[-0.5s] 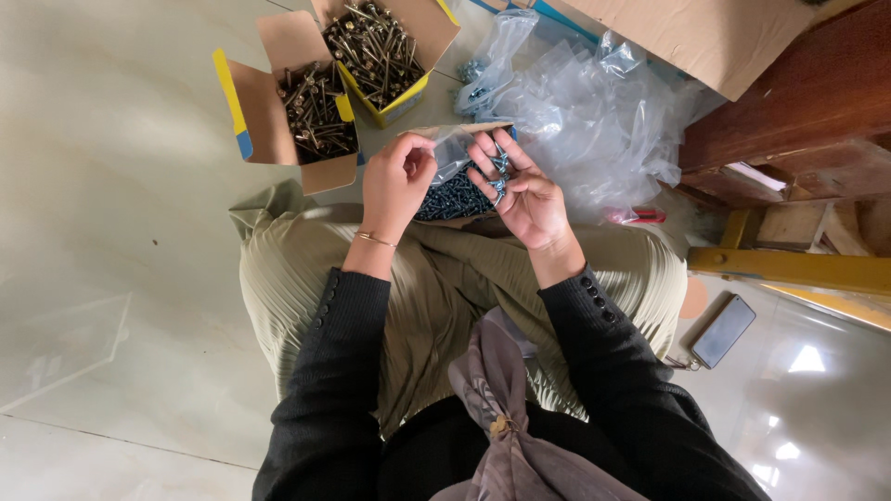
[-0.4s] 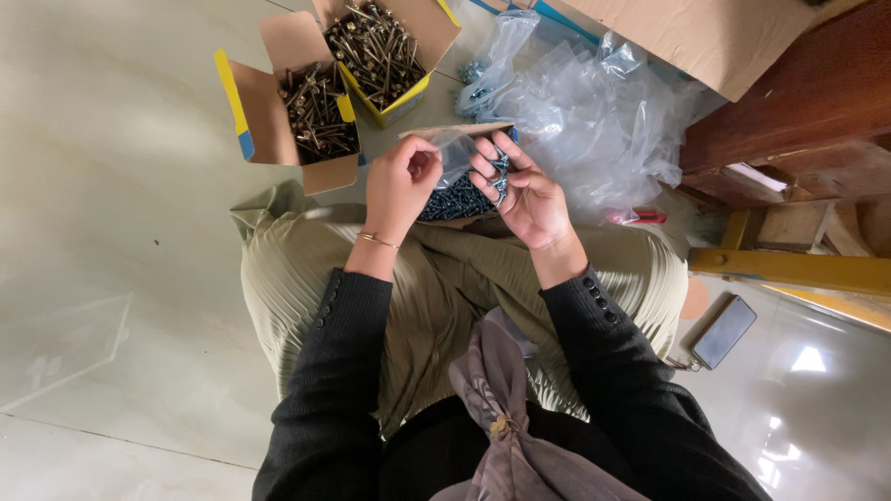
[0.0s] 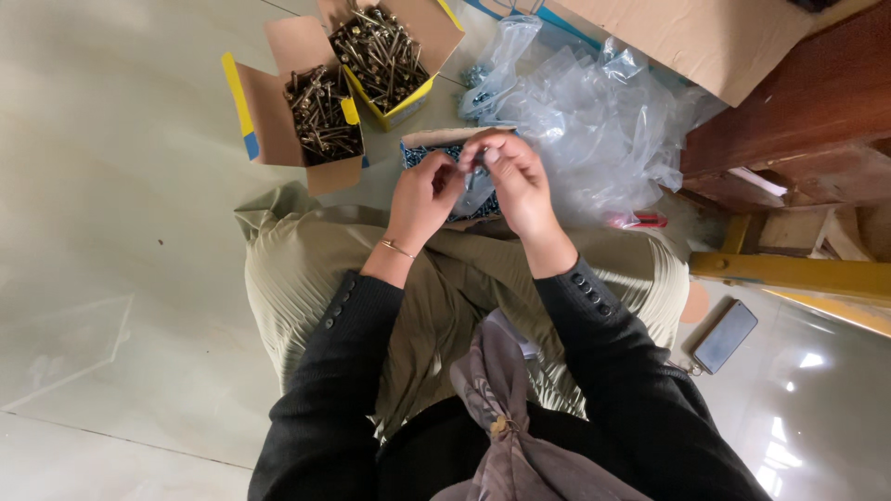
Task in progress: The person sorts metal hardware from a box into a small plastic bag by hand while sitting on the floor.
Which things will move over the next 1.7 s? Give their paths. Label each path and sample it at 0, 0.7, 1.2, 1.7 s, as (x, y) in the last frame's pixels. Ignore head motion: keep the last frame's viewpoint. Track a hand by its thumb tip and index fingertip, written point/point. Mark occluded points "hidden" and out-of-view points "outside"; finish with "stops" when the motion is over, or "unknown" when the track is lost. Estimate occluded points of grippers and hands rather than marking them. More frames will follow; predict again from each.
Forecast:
small clear plastic bag: (472, 191) (466, 177) (465, 166) (447, 155)
left hand: (462, 173)/(456, 175) (455, 167)/(452, 168) (450, 165)/(452, 158) (426, 161)/(430, 151)
right hand: (490, 150)/(470, 149) (473, 170)/(452, 156) (487, 161)/(462, 121) (454, 214)/(451, 186)

